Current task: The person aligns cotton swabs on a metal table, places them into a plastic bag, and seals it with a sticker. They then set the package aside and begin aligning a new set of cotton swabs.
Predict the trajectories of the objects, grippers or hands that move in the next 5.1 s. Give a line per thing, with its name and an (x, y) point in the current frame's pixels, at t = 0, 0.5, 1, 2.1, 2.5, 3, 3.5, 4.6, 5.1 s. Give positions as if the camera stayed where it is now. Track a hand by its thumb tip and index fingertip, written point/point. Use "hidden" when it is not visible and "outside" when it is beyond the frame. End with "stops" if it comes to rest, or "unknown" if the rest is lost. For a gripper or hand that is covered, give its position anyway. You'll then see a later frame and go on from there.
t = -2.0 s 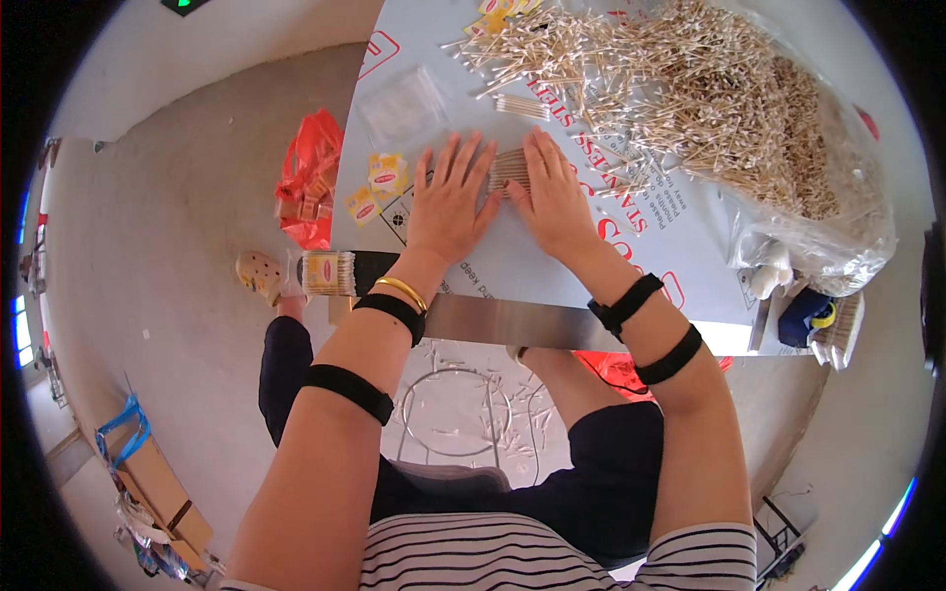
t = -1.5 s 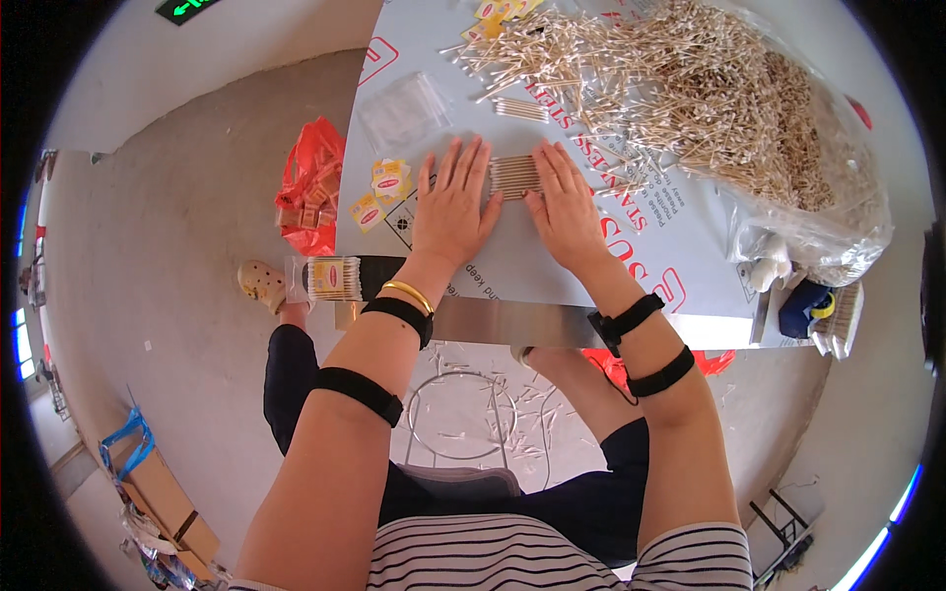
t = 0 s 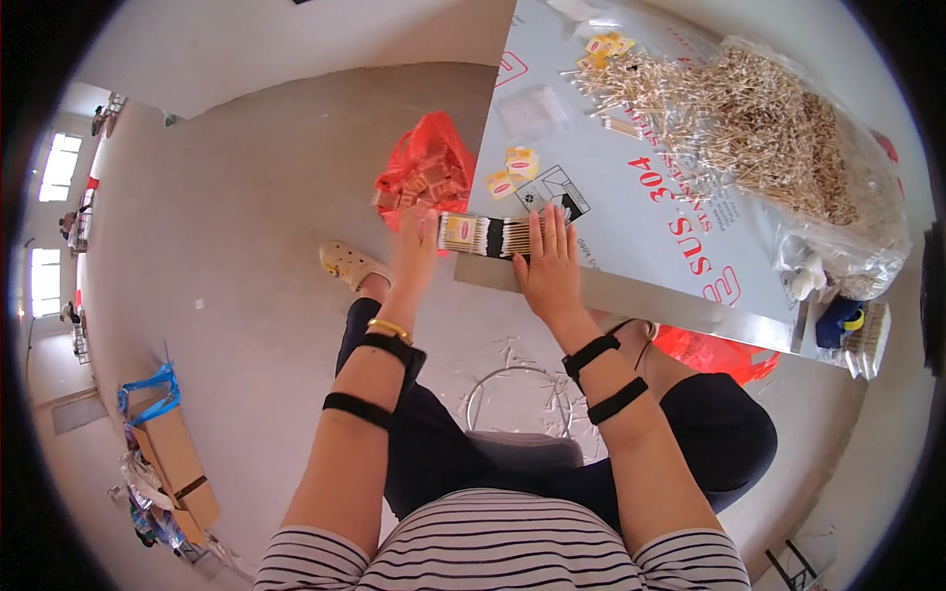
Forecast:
large bunch of aligned cotton swabs: (519, 236) (494, 235) (478, 235) hidden hidden hidden hidden hidden hidden
clear bag of cotton swabs with yellow label: (461, 232) (464, 235) (466, 232) (459, 233) (465, 231) (463, 231) hidden (609, 343) (614, 282)
left hand: (431, 211)/(419, 206) (441, 203)/(459, 222) (440, 198)/(446, 222) (431, 206)/(447, 218) (442, 230)/(431, 201) (452, 229)/(464, 197) (401, 255)/(397, 220) (598, 319)/(592, 308) (613, 267)/(609, 264)
right hand: (516, 253)/(536, 209) (493, 254)/(515, 213) (469, 256)/(493, 214) (457, 265)/(493, 219) (476, 270)/(502, 221) (477, 240)/(490, 218) (400, 266)/(387, 257) (649, 321)/(650, 316) (636, 271)/(637, 261)

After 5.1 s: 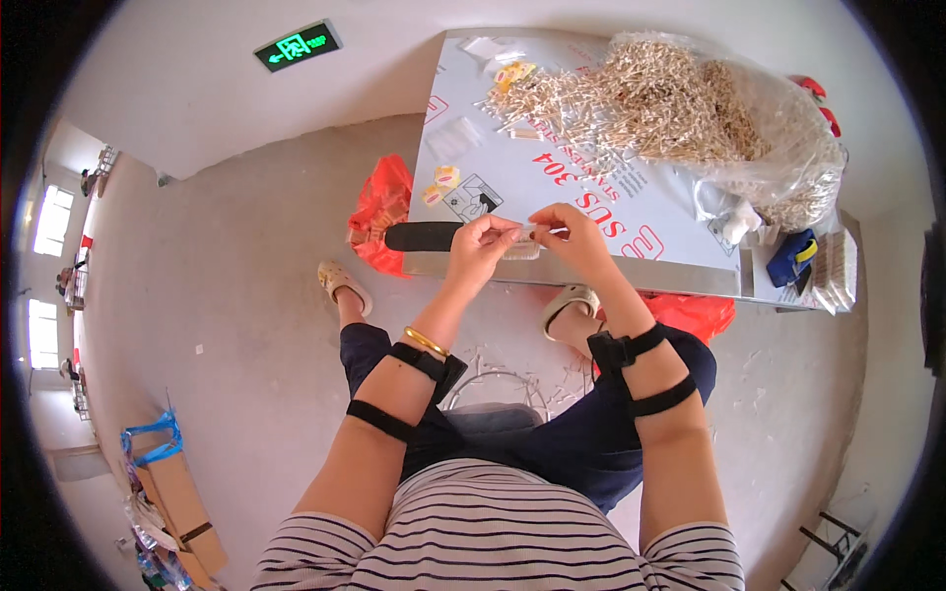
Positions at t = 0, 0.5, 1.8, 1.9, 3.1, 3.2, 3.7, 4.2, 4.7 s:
clear bag of cotton swabs with yellow label: (520, 244) (520, 255) (518, 259) (518, 259) (514, 254) (516, 253) (514, 256) (509, 248) (471, 241)
left hand: (517, 231)/(515, 231) (514, 246)/(512, 241) (507, 243)/(501, 244) (508, 246)/(500, 245) (518, 262)/(521, 246) (512, 255)/(513, 244) (504, 247)/(505, 249) (515, 253)/(508, 240) (494, 259)/(484, 219)
right hand: (536, 231)/(535, 223) (533, 247)/(531, 241) (530, 246)/(533, 247) (529, 248)/(534, 250) (529, 247)/(533, 248) (531, 248)/(535, 248) (528, 250)/(532, 249) (527, 228)/(530, 232) (505, 229)/(503, 221)

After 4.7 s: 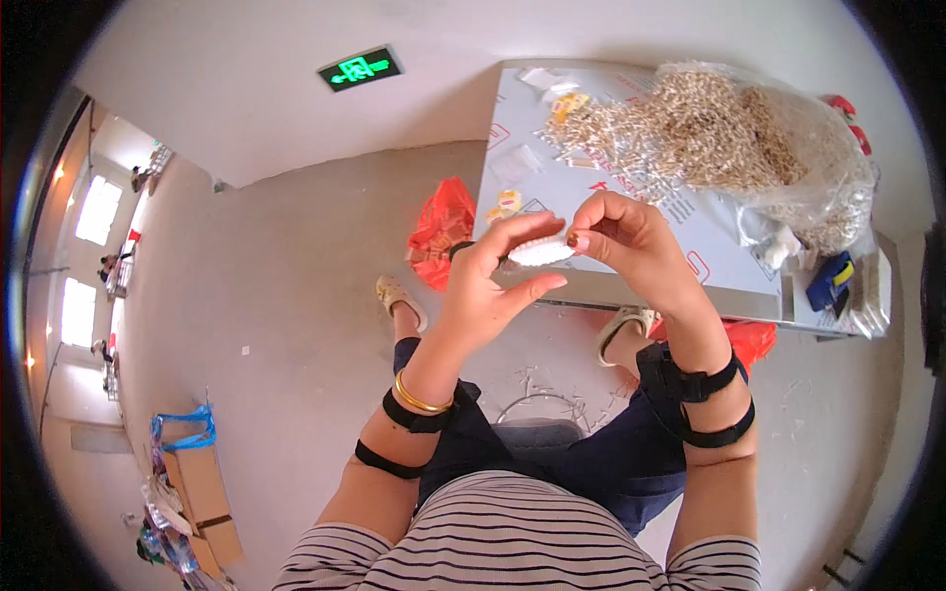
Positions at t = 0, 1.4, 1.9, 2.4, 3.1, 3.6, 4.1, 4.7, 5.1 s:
clear bag of cotton swabs with yellow label: (541, 251) (508, 321) (500, 312) (502, 279) (464, 270) (465, 271) (427, 261) (407, 247) hidden
left hand: (561, 269)/(553, 233) (535, 319)/(560, 264) (527, 323)/(558, 267) (526, 362)/(423, 189) (459, 285)/(387, 192) (461, 286)/(387, 194) (405, 255)/(423, 235) (386, 251)/(400, 248) (415, 288)/(417, 292)
right hand: (571, 241)/(570, 235) (531, 327)/(489, 218) (511, 316)/(484, 223) (496, 345)/(500, 216) (498, 334)/(503, 185) (532, 219)/(516, 217) (535, 201)/(521, 212) (525, 205)/(517, 211) (527, 187)/(521, 194)

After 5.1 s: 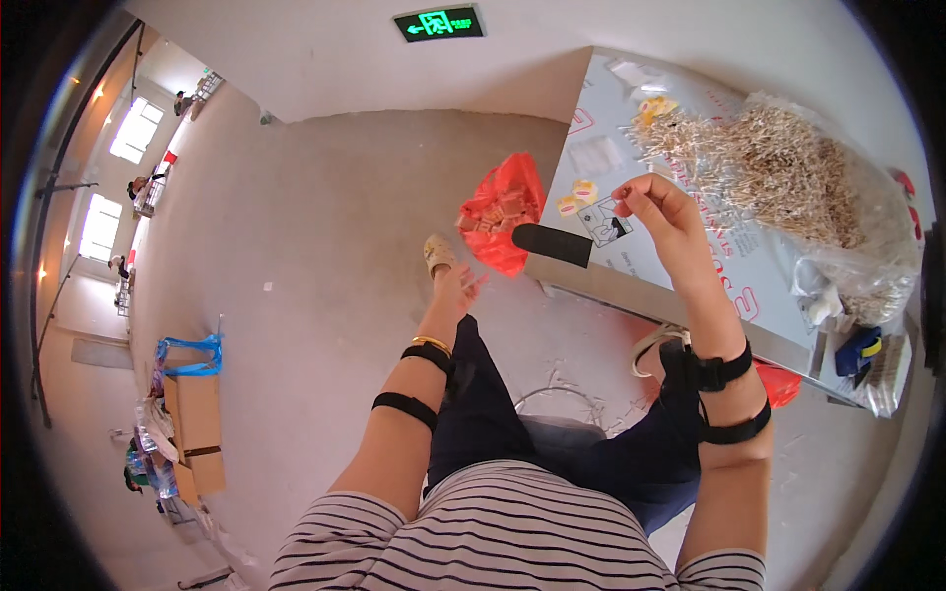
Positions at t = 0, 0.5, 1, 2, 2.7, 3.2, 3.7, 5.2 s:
empty clear plastic bag: hidden hidden hidden (599, 159) (600, 164) (623, 145) (602, 162) (596, 159)
left hand: (465, 260)/(466, 264) (532, 213)/(543, 212) (591, 196)/(584, 182) (605, 173)/(595, 163) (597, 151)/(593, 150) (619, 152)/(621, 152) (612, 181)/(607, 170) (574, 155)/(548, 130)
right hand: (630, 192)/(620, 197) (810, 185)/(799, 169) (798, 182)/(787, 168) (744, 150)/(734, 144) (734, 145)/(724, 141) (642, 153)/(630, 160) (615, 170)/(610, 173) (603, 166)/(600, 161)

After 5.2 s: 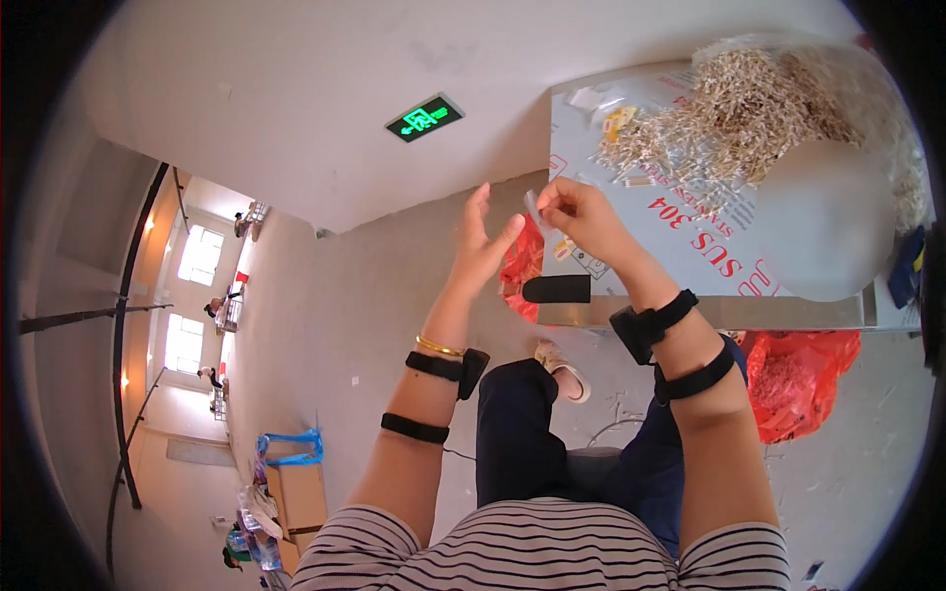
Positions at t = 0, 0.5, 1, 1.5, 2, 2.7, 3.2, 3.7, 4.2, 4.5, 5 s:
empty clear plastic bag: (537, 211) (542, 224) (523, 235) (544, 232) (553, 254) (514, 265) (530, 296) (533, 299) (534, 299) (530, 297) (539, 294)
left hand: (516, 216)/(496, 202) (522, 231)/(528, 223) (506, 240)/(494, 228) (528, 256)/(494, 208) (546, 268)/(536, 233) (515, 283)/(511, 256) (527, 310)/(534, 280) (531, 311)/(535, 282) (534, 314)/(535, 283) (534, 312)/(534, 279) (542, 312)/(548, 277)
right hand: (545, 214)/(542, 211) (568, 214)/(553, 215) (550, 223)/(558, 233) (556, 230)/(558, 235) (543, 243)/(548, 249) (544, 232)/(541, 239) (555, 223)/(551, 230) (555, 229)/(551, 236) (555, 233)/(551, 240) stops

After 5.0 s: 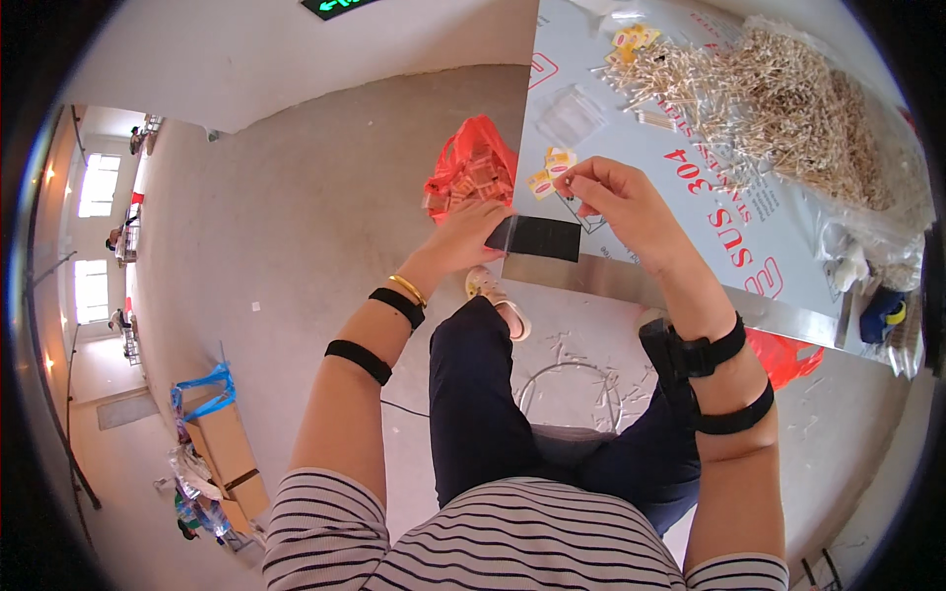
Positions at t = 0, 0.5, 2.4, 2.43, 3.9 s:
small bunch of aligned cotton swabs: (658, 120) (658, 120) (649, 167) (647, 171) (661, 181)
left hand: (500, 255)/(514, 211) (514, 257)/(523, 209) (630, 221)/(626, 177) (630, 221)/(627, 177) (633, 227)/(635, 187)
right hand: (570, 181)/(559, 189) (574, 179)/(563, 182) (636, 210)/(652, 169) (637, 213)/(652, 173) (638, 100)/(640, 103)

